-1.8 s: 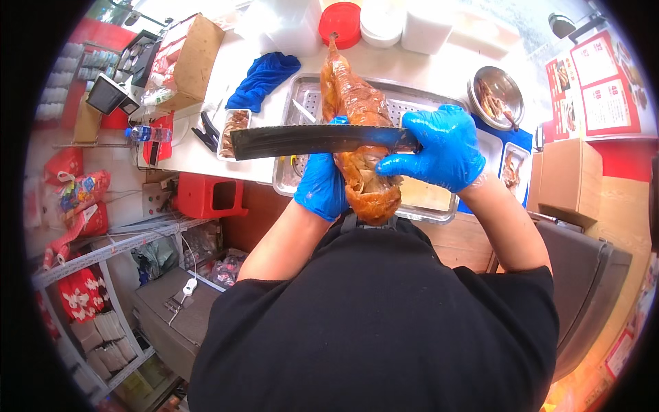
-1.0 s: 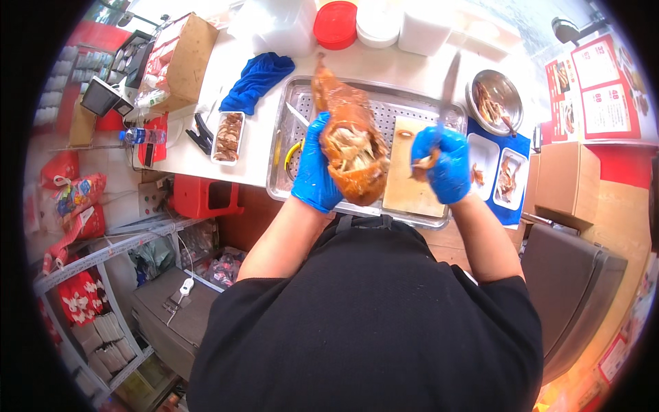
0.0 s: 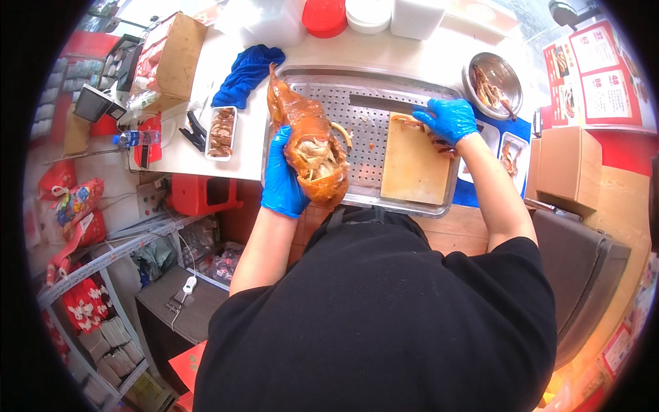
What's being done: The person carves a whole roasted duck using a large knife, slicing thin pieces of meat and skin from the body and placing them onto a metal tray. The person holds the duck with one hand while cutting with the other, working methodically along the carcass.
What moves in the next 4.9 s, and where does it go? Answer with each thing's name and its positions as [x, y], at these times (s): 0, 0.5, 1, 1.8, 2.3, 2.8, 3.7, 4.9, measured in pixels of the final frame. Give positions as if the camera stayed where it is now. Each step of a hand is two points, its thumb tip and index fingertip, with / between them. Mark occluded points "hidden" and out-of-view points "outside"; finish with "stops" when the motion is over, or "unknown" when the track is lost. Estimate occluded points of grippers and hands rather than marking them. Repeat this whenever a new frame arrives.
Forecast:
whole roasted duck: [308, 142] [338, 146] [342, 149] [342, 136] [325, 122] [301, 139] [341, 142] [343, 146]
large carving knife: [387, 105] [269, 132] [271, 140] [301, 139] [322, 133] [384, 112] [300, 114] [278, 127]
left hand: [285, 129]/[312, 119] [301, 124]/[343, 113] [301, 130]/[347, 116] [305, 126]/[353, 119] [313, 121]/[332, 117] [289, 134]/[300, 125] [320, 128]/[351, 119] [309, 133]/[349, 121]
right hand: [416, 113]/[432, 114] [349, 133]/[381, 134] [354, 144]/[387, 143] [360, 176]/[394, 151] [358, 162]/[386, 167] [411, 123]/[429, 128] [375, 124]/[399, 128] [360, 142]/[382, 143]

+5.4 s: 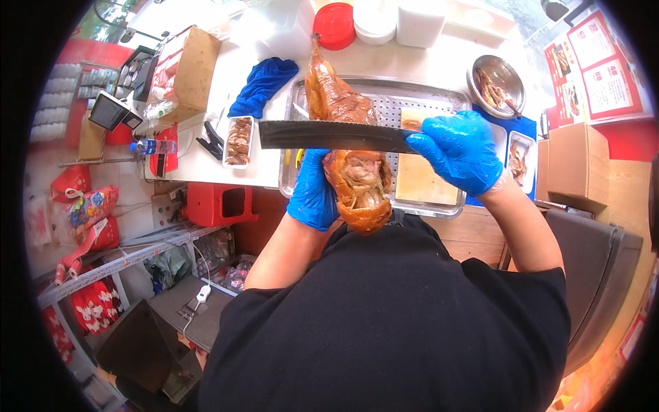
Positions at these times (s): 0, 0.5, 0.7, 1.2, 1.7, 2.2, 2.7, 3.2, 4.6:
whole roasted duck: [350, 139] [357, 145] [358, 146] [356, 135] [356, 133] [363, 139] [356, 138] [321, 147] [357, 150]
large carving knife: [338, 136] [282, 132] [278, 134] [292, 151] [326, 142] [333, 130] [338, 123] [397, 124] [286, 129]
left hand: [324, 132]/[351, 123] [325, 132]/[364, 122] [324, 133]/[361, 122] [321, 135]/[361, 121] [325, 130]/[365, 125] [337, 124]/[373, 122] [338, 130]/[360, 128] [310, 139]/[322, 133] [326, 136]/[364, 129]
right hand: [407, 137]/[429, 146] [368, 138]/[387, 135] [366, 140]/[383, 135] [374, 152]/[403, 145] [398, 146]/[424, 147] [371, 156]/[394, 144] [375, 150]/[391, 170] [427, 132]/[440, 134] [363, 133]/[385, 136]

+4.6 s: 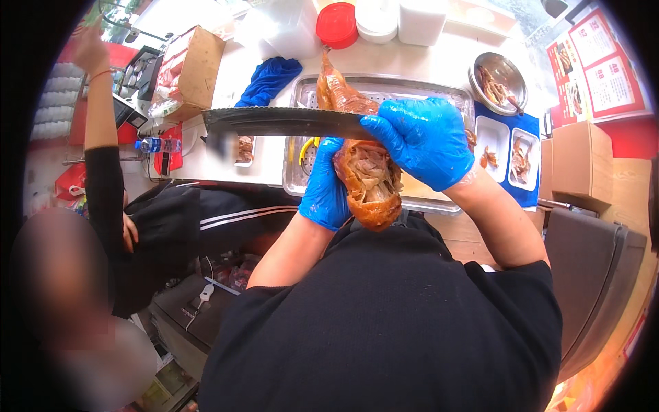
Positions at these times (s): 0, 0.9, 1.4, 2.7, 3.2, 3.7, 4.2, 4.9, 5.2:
whole roasted duck: [360, 144] [353, 143] [358, 140] [320, 148] [333, 145] [363, 145] [361, 148] [346, 136] [352, 133]
large carving knife: [290, 122] [312, 134] [319, 134] [392, 123] [392, 111] [292, 125] [287, 132] [356, 138] [330, 138]
left hand: [329, 130]/[367, 125] [326, 135]/[358, 122] [327, 128]/[364, 121] [317, 143]/[321, 137] [327, 141]/[337, 137] [338, 133]/[371, 129] [334, 137]/[368, 130] [320, 135]/[351, 124] [331, 134]/[356, 120]
right hand: [365, 126]/[387, 130] [381, 135]/[403, 137] [390, 137]/[410, 138] [422, 128]/[436, 131] [419, 123]/[432, 124] [371, 127]/[389, 127] [371, 134]/[390, 134] [416, 140]/[441, 140] [407, 133]/[435, 135]

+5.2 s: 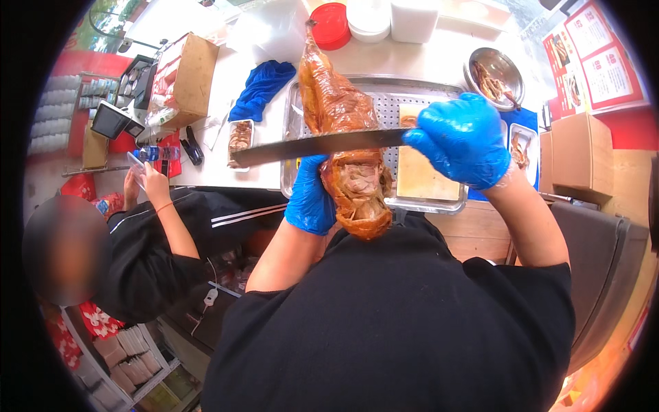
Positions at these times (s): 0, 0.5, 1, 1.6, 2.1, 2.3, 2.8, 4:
whole roasted duck: [346, 136] [350, 135] [345, 134] [358, 131] [347, 126] [336, 127] [316, 148] [356, 143]
large carving knife: [322, 143] [278, 152] [297, 154] [310, 140] [337, 120] [347, 102] [398, 127] [284, 132]
thin duck slice: hidden hidden hidden hidden hidden [387, 130] [419, 135] hidden
left hand: [324, 139]/[350, 123] [321, 141]/[355, 124] [313, 140]/[350, 123] [323, 127]/[360, 117] [341, 129]/[356, 123] [338, 129]/[341, 120] [308, 142]/[315, 135] [329, 134]/[362, 125]
right hand: [400, 135]/[430, 136] [361, 148]/[394, 139] [379, 144]/[407, 142] [380, 146]/[405, 139] [373, 142]/[393, 157] [391, 125]/[405, 155] [429, 133]/[443, 135] [359, 132]/[383, 130]

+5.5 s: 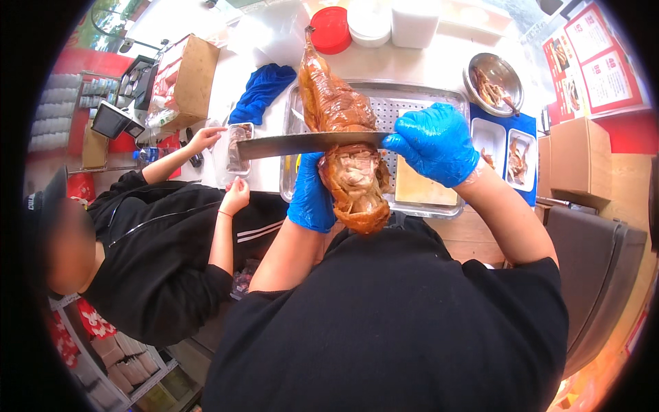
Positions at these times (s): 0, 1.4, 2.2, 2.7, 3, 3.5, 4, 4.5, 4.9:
whole roasted duck: [345, 137] [312, 153] [335, 149] [353, 150] [339, 149] [343, 139] [348, 137] [343, 138] [350, 139]
large carving knife: [314, 142] [391, 133] [370, 91] [284, 141] [327, 143] [318, 155] [282, 160] [302, 153] [334, 141]
left hand: [319, 138]/[344, 127] [298, 146]/[312, 139] [320, 143]/[341, 133] [324, 144]/[361, 135] [319, 148]/[346, 132] [324, 153]/[347, 134] [325, 148]/[354, 134] [319, 144]/[347, 129] [326, 137]/[361, 126]
right hand: [385, 149]/[410, 144] [420, 139]/[431, 141] [407, 121]/[424, 126] [362, 138]/[385, 136] [387, 145]/[415, 143] [389, 148]/[422, 142] [360, 152]/[394, 147] [383, 144]/[414, 141] [387, 152]/[410, 144]

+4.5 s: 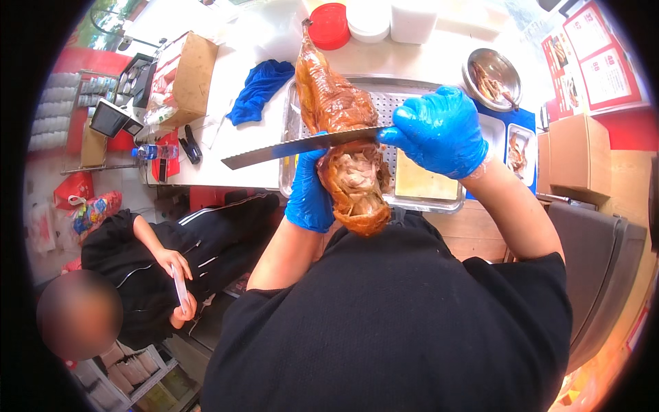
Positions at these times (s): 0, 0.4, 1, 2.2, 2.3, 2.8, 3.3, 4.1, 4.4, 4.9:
whole roasted duck: [344, 131] [351, 133] [354, 139] [334, 148] [344, 144] [355, 147] [350, 147] [344, 139] [354, 135] [345, 133]
large carving knife: [303, 145] [335, 134] [346, 105] [398, 104] [351, 102] [284, 142] [297, 151] [312, 143] [312, 139] [338, 104]
left hand: [320, 137]/[347, 123] [327, 130]/[361, 119] [350, 132]/[362, 127] [317, 144]/[341, 137] [325, 143]/[351, 136] [329, 143]/[365, 136] [321, 152]/[355, 137] [317, 142]/[349, 129] [323, 136]/[360, 129] [338, 129]/[348, 123]
right hand: [384, 137]/[416, 134] [388, 145]/[411, 138] [390, 129]/[398, 151] [432, 123]/[441, 128] [409, 114]/[421, 120] [361, 137]/[388, 133] [368, 147]/[399, 141] [384, 141]/[414, 141] [374, 143]/[400, 139] [382, 128]/[394, 137]

